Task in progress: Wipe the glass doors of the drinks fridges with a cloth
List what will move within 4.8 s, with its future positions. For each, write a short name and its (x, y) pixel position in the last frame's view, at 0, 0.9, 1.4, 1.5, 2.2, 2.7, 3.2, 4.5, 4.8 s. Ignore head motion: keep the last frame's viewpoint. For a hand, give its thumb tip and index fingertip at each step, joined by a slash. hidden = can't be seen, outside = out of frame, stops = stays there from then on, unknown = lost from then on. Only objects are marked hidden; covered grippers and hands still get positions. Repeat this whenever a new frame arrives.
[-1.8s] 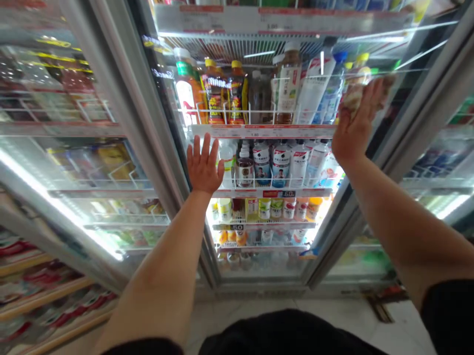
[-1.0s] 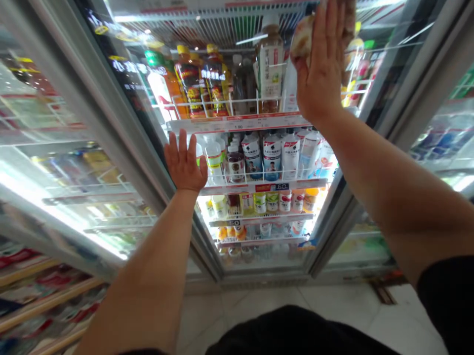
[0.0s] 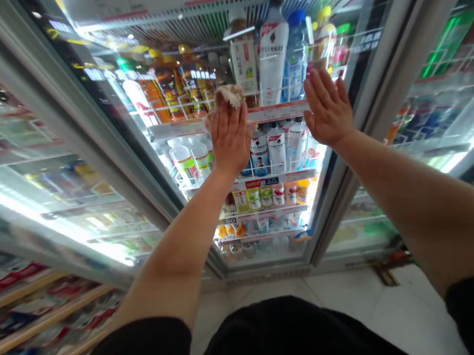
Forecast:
beige cleaning cloth: (229, 106) (232, 72) (255, 102) (242, 72) (209, 73) (223, 113) (206, 141) (160, 156) (145, 118)
left hand: (250, 131)/(246, 109) (254, 107)/(250, 74) (265, 125)/(269, 96) (255, 107)/(258, 71) (238, 105)/(228, 63) (240, 138)/(237, 108) (221, 157)/(217, 130) (186, 160)/(158, 139) (182, 133)/(152, 102)

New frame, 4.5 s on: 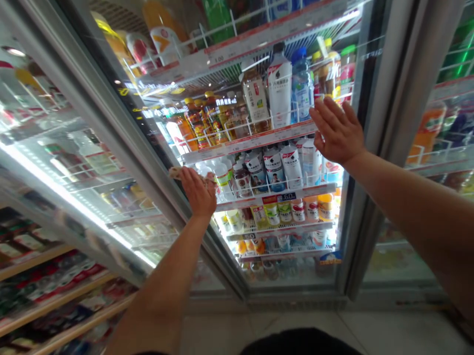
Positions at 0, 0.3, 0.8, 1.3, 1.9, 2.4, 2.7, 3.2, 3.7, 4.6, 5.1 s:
beige cleaning cloth: (190, 177) (180, 150) (212, 134) (203, 112) (259, 118) (285, 156) (244, 133) (236, 153) (254, 160) (272, 161) (267, 156)
left hand: (209, 180)/(188, 164) (206, 158)/(185, 137) (232, 150)/(217, 124) (228, 130)/(211, 104) (270, 142)/(274, 112) (283, 168)/(296, 147) (261, 157)/(260, 131) (251, 172)/(252, 150) (258, 176)/(266, 156) (269, 179)/(282, 162) (275, 176)/(279, 154)

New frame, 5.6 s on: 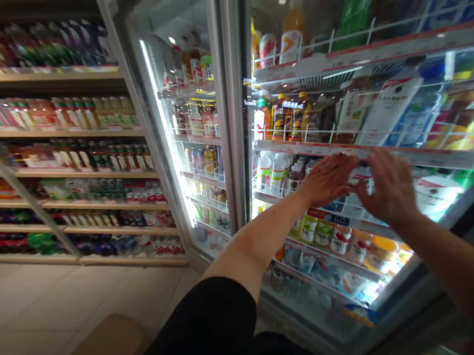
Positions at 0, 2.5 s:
beige cleaning cloth: (344, 170) (125, 211)
framed glass fridge door: (194, 138) (67, 163)
left hand: (350, 187)/(356, 164) (29, 234)/(54, 216)
right hand: (359, 182)/(372, 155) (123, 216)/(125, 194)

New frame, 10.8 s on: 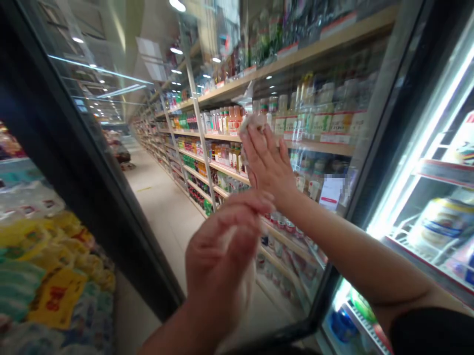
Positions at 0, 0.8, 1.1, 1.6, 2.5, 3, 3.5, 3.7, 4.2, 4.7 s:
beige cleaning cloth: (253, 132) (294, 127) (304, 121) (210, 141) (240, 120) (230, 96) (236, 75) (248, 90) (241, 155) (212, 129)
framed glass fridge door: hidden (274, 143) (274, 148) (251, 153) (236, 173) (229, 170) (240, 173) (240, 174) (237, 180) (235, 176)
right hand: (256, 166)/(246, 135) (280, 162)/(288, 126) (286, 156)/(292, 116) (216, 179)/(191, 144) (236, 158)/(228, 118) (227, 136)/(220, 97) (226, 123)/(227, 74) (239, 139)/(230, 93) (237, 192)/(224, 163) (212, 170)/(188, 132)

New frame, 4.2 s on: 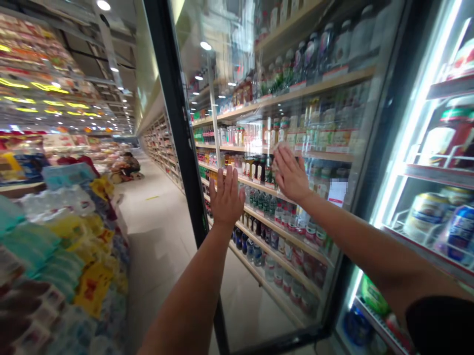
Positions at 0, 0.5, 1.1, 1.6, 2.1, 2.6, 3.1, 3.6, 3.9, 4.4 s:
beige cleaning cloth: (282, 153) (270, 138) (274, 122) (315, 112) (359, 155) (271, 180) (335, 189) (319, 184) (342, 203) (248, 187)
right hand: (276, 178)/(272, 157) (264, 162)/(258, 139) (265, 141)/(270, 114) (301, 131)/(311, 108) (349, 152)/(363, 143) (271, 198)/(263, 182) (319, 193)/(333, 180) (306, 197)/(313, 181) (330, 198)/(345, 190) (246, 200)/(242, 179)

